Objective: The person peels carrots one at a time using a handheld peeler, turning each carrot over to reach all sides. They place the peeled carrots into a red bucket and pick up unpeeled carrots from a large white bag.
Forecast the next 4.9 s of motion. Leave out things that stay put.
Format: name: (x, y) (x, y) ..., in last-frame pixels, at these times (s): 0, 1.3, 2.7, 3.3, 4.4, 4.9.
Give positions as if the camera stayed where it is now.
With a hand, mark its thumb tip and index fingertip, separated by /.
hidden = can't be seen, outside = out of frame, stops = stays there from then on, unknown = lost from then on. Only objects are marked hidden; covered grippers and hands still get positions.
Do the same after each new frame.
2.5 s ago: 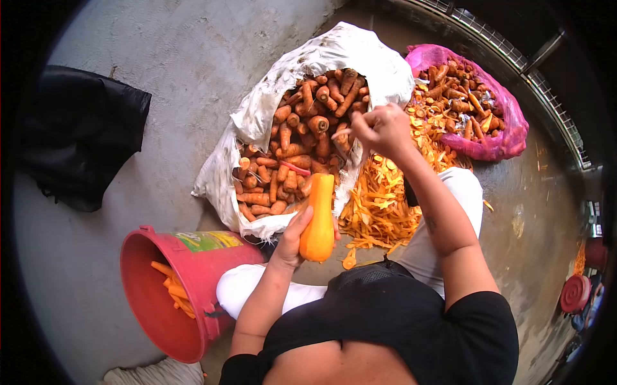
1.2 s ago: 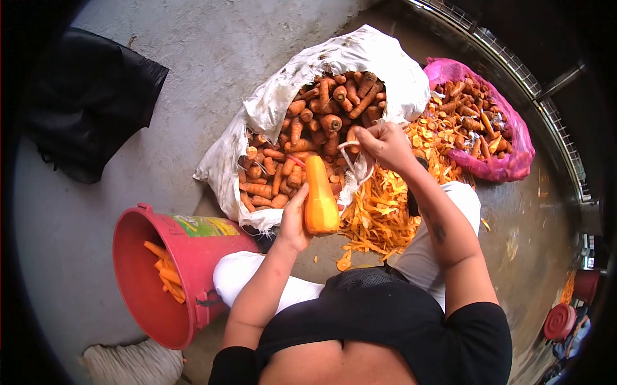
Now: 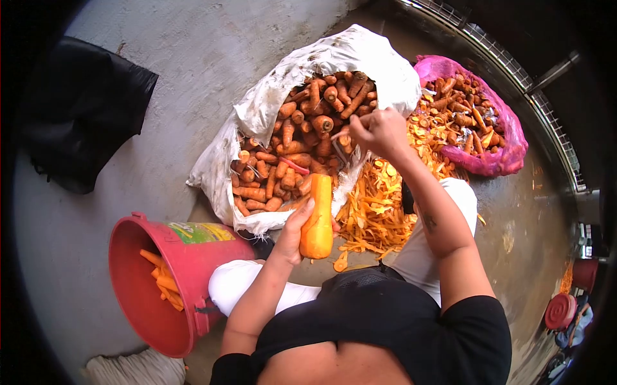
large peeled carrot: (317, 218) (318, 222) (323, 243) (318, 216) (260, 201) (245, 188)
white handheld peeler: (342, 141) (334, 149) (360, 132) (337, 160) (299, 165) (290, 166)
left hand: (308, 200)/(328, 204) (307, 201)/(328, 203) (315, 214)/(342, 225) (328, 227)/(314, 203) (250, 190)/(253, 190) (228, 182)/(239, 183)
right hand: (353, 121)/(363, 137) (345, 126)/(352, 145) (374, 111)/(385, 133) (348, 139)/(364, 153) (303, 171)/(306, 167) (294, 169)/(298, 164)

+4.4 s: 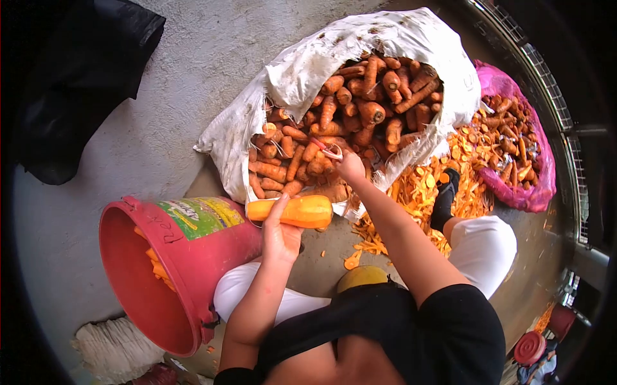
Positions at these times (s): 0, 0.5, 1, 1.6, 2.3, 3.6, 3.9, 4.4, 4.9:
large peeled carrot: (292, 211) (275, 192) (290, 195) (418, 336) (365, 267) (358, 263) (359, 264) (361, 260) (366, 264)
white handheld peeler: (334, 153) (321, 150) (370, 179) (442, 267) (432, 282) (406, 277) (409, 279) (409, 283) (407, 277)
red-handled knife: (316, 142) (318, 145) (362, 167) (432, 183) (407, 239) (384, 236) (386, 240) (384, 245) (380, 241)
left hand: (282, 197)/(284, 193) (253, 181)/(267, 181) (253, 192)/(283, 178) outside/(416, 301) (371, 280)/(354, 257) (353, 275)/(342, 259) (352, 270)/(345, 263) (353, 266)/(347, 258) (365, 271)/(353, 261)
right hand: (338, 162)/(342, 157) (326, 155)/(330, 150) (358, 179)/(356, 178) (453, 244)/(417, 235) (421, 285)/(417, 278) (399, 286)/(396, 267) (402, 287)/(398, 274) (402, 292)/(399, 278) (401, 288)/(398, 270)

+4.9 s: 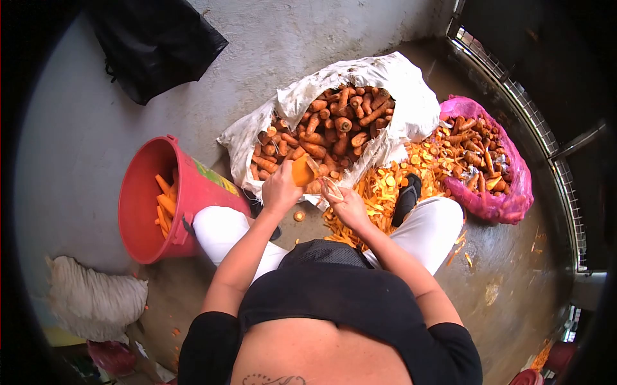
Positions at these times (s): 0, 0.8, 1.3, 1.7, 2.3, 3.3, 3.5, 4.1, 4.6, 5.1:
large peeled carrot: (301, 172) (299, 176) (299, 180) (300, 182) (301, 182) (299, 196) (298, 196) (299, 195) (309, 192) (315, 179)
white handheld peeler: (333, 193) (329, 192) (329, 194) (329, 194) (330, 193) (334, 198) (336, 201) (338, 201) (382, 173) (359, 183)
red-handled knife: (321, 179) (317, 179) (317, 182) (317, 183) (319, 183) (324, 188) (325, 191) (326, 190) (375, 171) (353, 173)
left hand: (301, 182)/(291, 165) (302, 191)/(290, 172) (303, 192)/(289, 176) (306, 196)/(293, 182) (307, 197)/(293, 182) (312, 203)/(311, 196) (308, 205)/(310, 198) (305, 208)/(311, 197) (316, 217)/(318, 190) (306, 187)/(306, 164)
right hand: (325, 194)/(328, 191) (321, 191)/(328, 199) (322, 195)/(328, 201) (322, 196)/(329, 201) (324, 198)/(332, 203) (326, 201)/(336, 203) (327, 202)/(336, 205) (330, 203)/(338, 205) (379, 161)/(371, 178) (355, 171)/(350, 188)

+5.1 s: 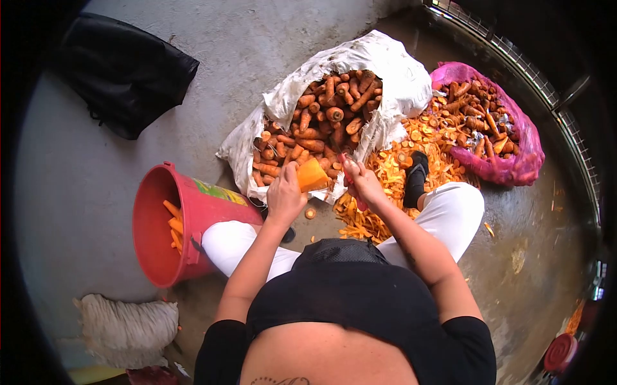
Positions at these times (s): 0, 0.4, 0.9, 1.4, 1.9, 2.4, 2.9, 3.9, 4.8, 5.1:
large peeled carrot: (308, 177) (293, 182) (294, 178) (277, 184) (144, 205) hidden hidden hidden hidden hidden
white handheld peeler: (353, 172) (343, 178) (348, 157) (349, 141) (355, 134) (353, 111) (371, 115) (381, 118) (362, 107) (348, 117)
red-handled knife: (345, 164) (335, 166) (333, 147) (333, 137) (341, 134) (340, 112) (361, 112) (371, 112) (351, 100) (336, 109)
large unpeeled carrot: hidden hidden hidden hidden hidden hidden hidden (308, 138) (283, 116) (281, 122)
left hand: (301, 187)/(295, 164) (296, 179)/(288, 166) (280, 162)/(304, 166) (259, 169)/(290, 163) (134, 216)/(135, 200) (189, 159)/(196, 152) (288, 141)/(289, 143) (311, 143)/(303, 137) (295, 121)/(294, 117) (281, 139)/(267, 120)
right hand: (346, 161)/(345, 179) (335, 167)/(341, 187) (335, 144)/(334, 163) (334, 130)/(337, 137) (345, 129)/(342, 141) (339, 105)/(344, 120) (363, 112)/(368, 129) (371, 113)/(377, 130) (353, 100)/(359, 120) (337, 110)/(340, 126)

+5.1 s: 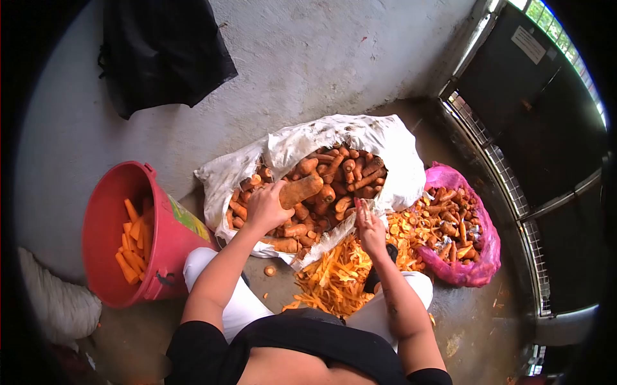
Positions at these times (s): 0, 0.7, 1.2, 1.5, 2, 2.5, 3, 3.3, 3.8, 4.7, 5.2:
white handheld peeler: (366, 218) (338, 220) (338, 218) (338, 218) (336, 218) (337, 215) (337, 214) (337, 220) (343, 227) (340, 227) (338, 226)
red-handled knife: (359, 205) (330, 205) (331, 204) (330, 203) (328, 203) (329, 201) (329, 201) (330, 207) (336, 216) stops
large unpeeled carrot: (297, 192) (298, 193) (299, 193) (297, 193) (297, 194) (298, 191) (299, 193) (299, 201) (306, 213) (268, 210) (269, 208)
left hand: (291, 209)/(283, 182) (286, 206)/(284, 184) (288, 207)/(284, 184) (288, 207)/(284, 183) (287, 208)/(284, 185) (287, 202)/(286, 182) (287, 204)/(287, 183) (290, 212)/(290, 190) (302, 226)/(296, 203) (287, 210)/(265, 191) (286, 206)/(267, 187)
right hand: (360, 208)/(354, 221) (331, 210)/(329, 227) (333, 211)/(331, 225) (331, 211)/(330, 226) (329, 210)/(329, 224) (330, 206)/(330, 227) (331, 206)/(331, 228) (329, 211)/(334, 231) (335, 222)/(333, 235) (334, 226)/(338, 230) (332, 220)/(333, 220)

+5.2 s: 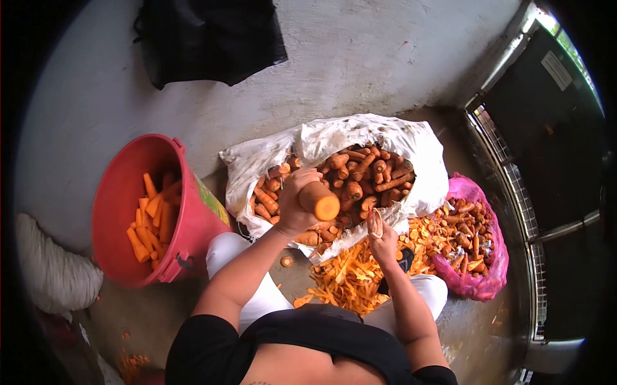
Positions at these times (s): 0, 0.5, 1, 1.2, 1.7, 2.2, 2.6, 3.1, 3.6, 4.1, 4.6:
white handheld peeler: (375, 225) (374, 229) (370, 225) (369, 225) (365, 242) (355, 273) (347, 272) (362, 257) (332, 239) (352, 205) (344, 204)
red-handled knife: (371, 214) (369, 212) (362, 209) (363, 210) (365, 235) (351, 257) (339, 256) (368, 255) (329, 233) (310, 213) (310, 213)
large unpeeled carrot: (317, 199) (332, 201) (332, 200) (333, 202) (322, 191) (314, 219) (315, 221) (311, 224) (294, 189) (271, 181) (291, 190)
left hand: (333, 200)/(319, 178) (328, 216)/(322, 191) (321, 213)/(321, 191) (319, 212)/(321, 193) (324, 209)/(318, 189) (322, 230)/(319, 207) (320, 234)/(315, 209) (322, 218)/(323, 220) (299, 173)/(304, 180) (273, 165)/(282, 170) (281, 165)/(301, 179)
right hand: (371, 219)/(370, 218) (368, 219)/(363, 233) (362, 223)/(361, 230) (363, 218)/(363, 233) (361, 241)/(363, 249) (353, 262)/(368, 263) (347, 262)/(361, 262) (363, 258)/(366, 267) (331, 241)/(341, 245) (343, 206)/(350, 204) (353, 203)/(348, 193)

